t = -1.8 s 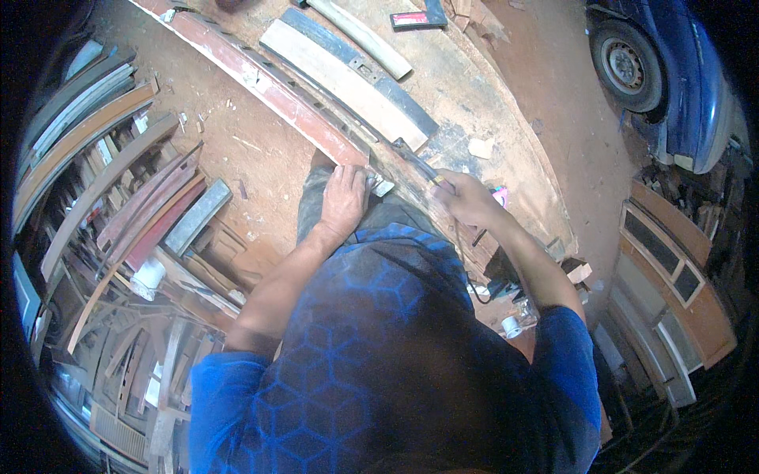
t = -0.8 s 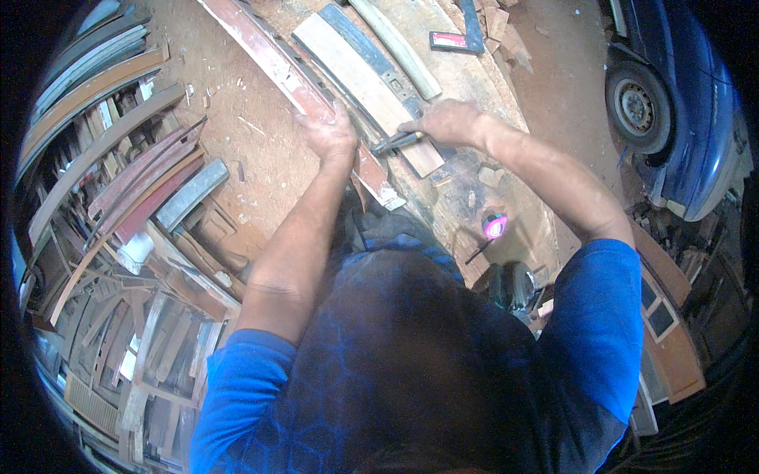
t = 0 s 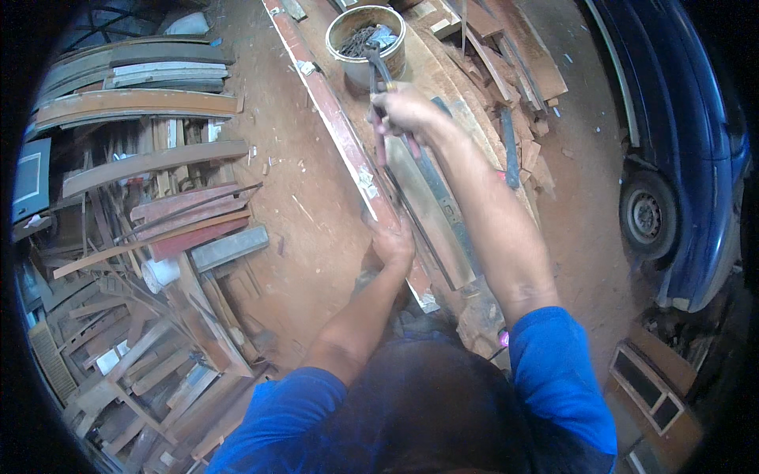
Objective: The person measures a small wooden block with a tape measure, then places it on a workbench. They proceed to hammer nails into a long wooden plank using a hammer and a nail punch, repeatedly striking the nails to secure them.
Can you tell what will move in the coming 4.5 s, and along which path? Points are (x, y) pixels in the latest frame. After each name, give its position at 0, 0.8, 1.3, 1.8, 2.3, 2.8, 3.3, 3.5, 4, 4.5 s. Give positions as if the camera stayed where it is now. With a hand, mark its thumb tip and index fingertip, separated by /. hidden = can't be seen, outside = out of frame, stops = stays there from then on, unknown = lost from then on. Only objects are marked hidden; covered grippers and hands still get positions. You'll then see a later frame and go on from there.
long-handled metal pincers: (382, 89) (439, 215) (434, 234) (401, 206) (403, 150) (404, 139) (392, 160) (362, 130) (368, 148) (412, 158)
long reddish wooden plank: (323, 101) (328, 118) (326, 122) (324, 98) stops
left hand: (404, 220)/(367, 214) (385, 217)/(366, 220) (386, 216)/(368, 218) (350, 161)/(382, 159) (320, 128)/(345, 130) (324, 123)/(351, 126) (329, 104)/(364, 106) (338, 67)/(373, 63) (322, 16)/(345, 23) (313, 81)/(308, 74)
right hand: (372, 100)/(374, 116) (456, 223)/(444, 207) (450, 244)/(449, 242) (420, 232)/(425, 203) (429, 164)/(425, 139) (413, 138)/(408, 128) (390, 174)/(405, 174) (361, 146)/(373, 141) (366, 167)/(368, 158) (411, 173)/(421, 174)

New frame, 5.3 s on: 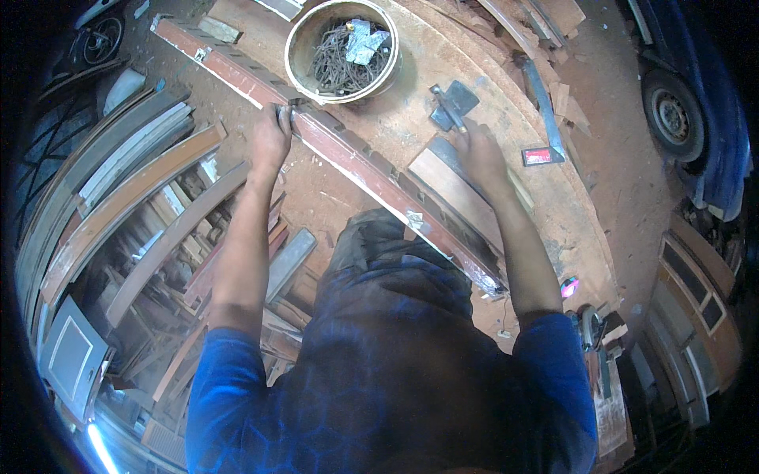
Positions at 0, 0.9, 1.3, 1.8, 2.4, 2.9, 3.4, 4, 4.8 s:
long-handled metal pincers: (455, 118) (485, 125) (484, 112) (486, 110) (482, 119) stops
hatchet with wooden handle: (463, 118) (463, 118) (463, 118) (463, 118) (447, 168) (337, 177) (320, 163) (319, 166) (323, 169)
long reddish wooden plank: (320, 134) (312, 135) (306, 146) (306, 146) (306, 146) (280, 126) (269, 112) (266, 114) (272, 124)
left hand: (287, 108)/(281, 116) (294, 116)/(287, 112) (317, 128)/(313, 126) (298, 122)/(288, 114) (267, 117)/(266, 109) (289, 122)/(290, 109) (294, 121)/(294, 107) (296, 117)/(295, 104) (291, 112)/(290, 101)
right hand: (460, 135)/(468, 118) (490, 138)/(499, 123) (467, 143)/(474, 126) (468, 143)/(482, 127) (431, 165)/(435, 167) (325, 160)/(328, 171) (308, 146)/(311, 151) stops

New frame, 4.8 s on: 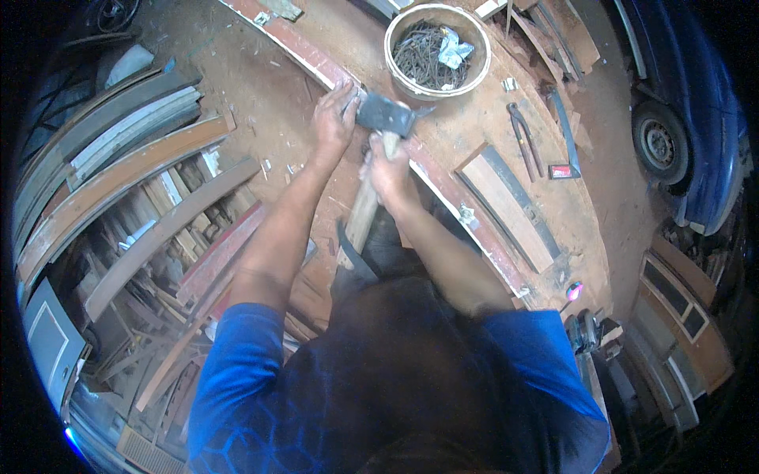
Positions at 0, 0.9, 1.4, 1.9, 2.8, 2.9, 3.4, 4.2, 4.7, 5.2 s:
hatchet with wooden handle: (382, 160) (422, 178) (443, 175) (466, 188) (442, 140) (464, 151) (510, 213) (372, 136) (336, 76) (277, 75)
long reddish wooden plank: (361, 100) (375, 119) (389, 132) (389, 134) (392, 147) (400, 148) (371, 125) (326, 75) (309, 57) (319, 65)
small dark metal nail punch: hidden (346, 95) (367, 121) (372, 131) (359, 142) (373, 144) (326, 94) (260, 31) hidden hidden
left hand: (356, 99)/(355, 87) (352, 93)/(348, 88) (382, 117)/(376, 112) (391, 128)/(386, 123) (369, 130)/(365, 121) (385, 134)/(379, 125) (395, 120)/(395, 120) (275, 32)/(272, 26) (261, 22)/(262, 20) (247, 14)/(249, 7)
right hand: (374, 137)/(371, 145) (414, 152)/(415, 159) (433, 158)/(429, 165) (450, 193)/(456, 181) (430, 143)/(441, 123) (447, 156)/(458, 136) (494, 212)/(498, 193) (362, 158)/(372, 144) (328, 80)/(343, 65) (284, 53)/(283, 63)

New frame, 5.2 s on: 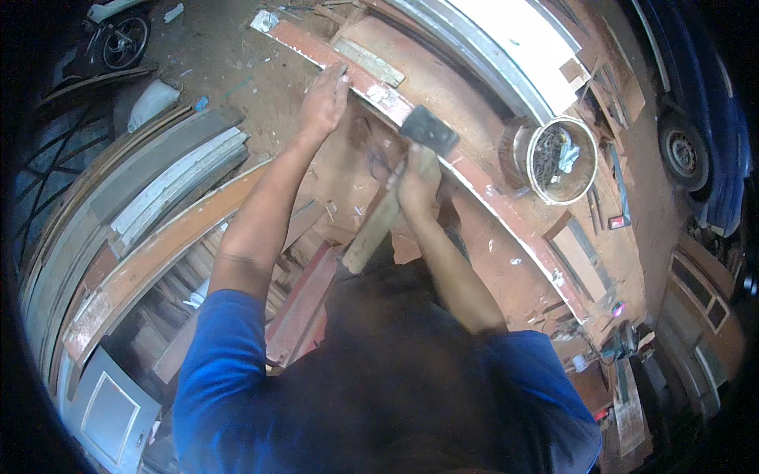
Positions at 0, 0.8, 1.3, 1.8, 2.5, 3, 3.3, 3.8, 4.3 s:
hatchet with wooden handle: (409, 168) (396, 156) (385, 133) (394, 128) (398, 131) (390, 132) (392, 132) (380, 136) (394, 131)
left hand: (344, 79)/(340, 66) (374, 100)/(372, 88) (360, 90)/(363, 76) (366, 96)/(368, 87) (365, 96)/(366, 86) (364, 98)/(367, 88) (363, 98)/(367, 89) (357, 96)/(361, 87) (361, 95)/(363, 82)
right hand: (411, 142)/(405, 149) (399, 135)/(394, 146) (384, 110)/(382, 119) (389, 111)/(391, 119) (395, 112)/(392, 121) (387, 115)/(383, 124) (384, 118)/(389, 124) (373, 119)/(375, 121) (393, 112)/(398, 115)

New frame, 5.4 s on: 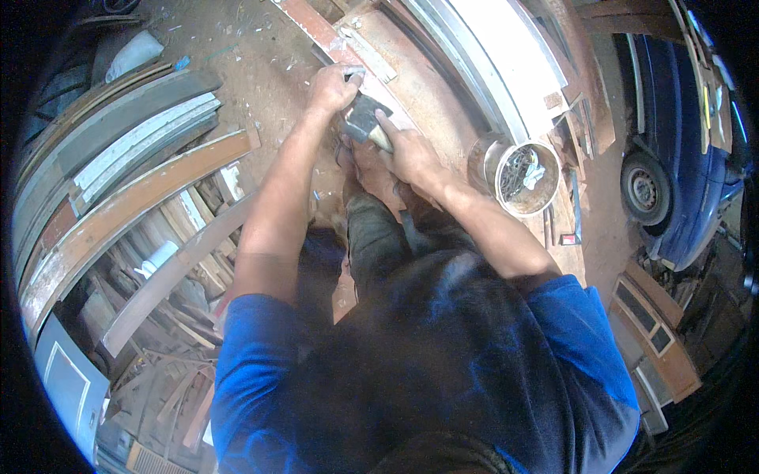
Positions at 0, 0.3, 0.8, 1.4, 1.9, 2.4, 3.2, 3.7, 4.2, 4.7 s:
hatchet with wooden handle: (379, 135) (390, 135) (440, 93) (433, 141) (353, 85) (347, 82) (368, 101) (436, 99) (411, 84) (411, 84)
long reddish wooden plank: (401, 122) (400, 122) (408, 137) (344, 62) stops
crumpled whitish wrapper: outside outside outside outside outside outside outside (285, 15) (421, 149) (474, 216)
left hand: (359, 77)/(357, 71) (363, 79)/(363, 72) (344, 33)/(314, 48) (294, 3)/outside (283, 1)/outside outside outside/(271, 3) (283, 18)/(286, 22) (422, 165)/(417, 139) (465, 213)/(462, 193)
right hand: (384, 151)/(381, 113) (385, 147)/(388, 114) (415, 57)/(419, 78) (401, 99)/(404, 115) (321, 24)/(318, 38) (308, 17)/(317, 25) (331, 38)/(340, 49) (376, 50)/(393, 49) (432, 142)/(413, 142) (474, 221)/(461, 210)

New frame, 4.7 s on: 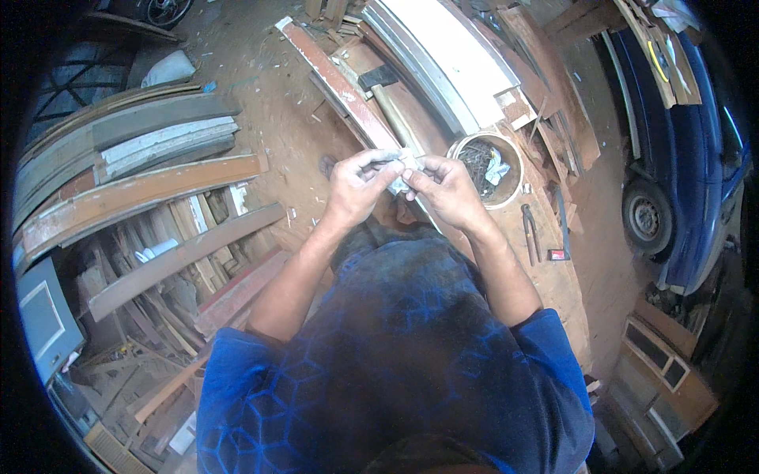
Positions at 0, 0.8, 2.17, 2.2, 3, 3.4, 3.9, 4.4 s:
small dark metal nail punch: hidden hidden hidden hidden hidden (415, 158) (440, 180) (410, 181)
crumpled whitish wrapper: (403, 167) (402, 186) (425, 199) (425, 199) (440, 193) hidden hidden hidden
left hand: (397, 167)/(399, 156) (396, 188)/(396, 175) (426, 205)/(423, 183) (426, 205)/(424, 183) (441, 205)/(443, 182) (444, 169)/(441, 155) (449, 184)/(449, 182) (409, 178)/(411, 173)
right hand: (406, 174)/(398, 170) (402, 185)/(399, 186) (432, 185)/(422, 190) (433, 185)/(423, 191) (449, 185)/(443, 192) (498, 179)/(489, 176) (463, 198)/(463, 183) (424, 187)/(423, 178)

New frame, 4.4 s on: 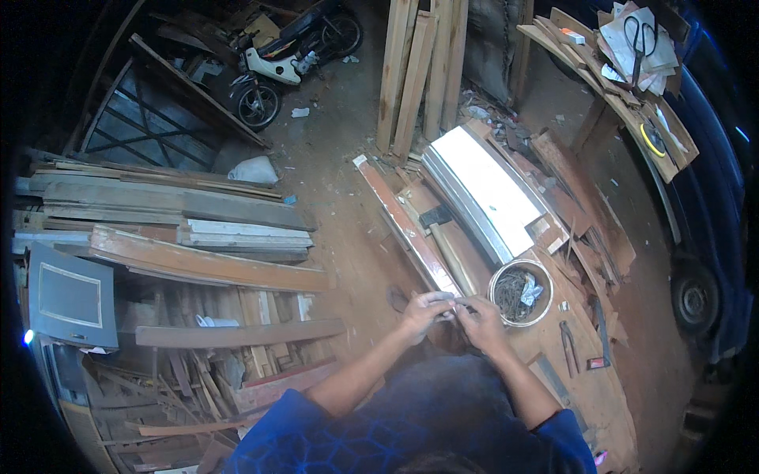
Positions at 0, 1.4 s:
hatchet with wooden handle: (445, 241) (456, 251)
small dark metal nail punch: (452, 303) (404, 254)
left hand: (451, 301)/(454, 298) (413, 252)/(410, 250)
right hand: (462, 307)/(461, 300) (460, 308)/(481, 291)

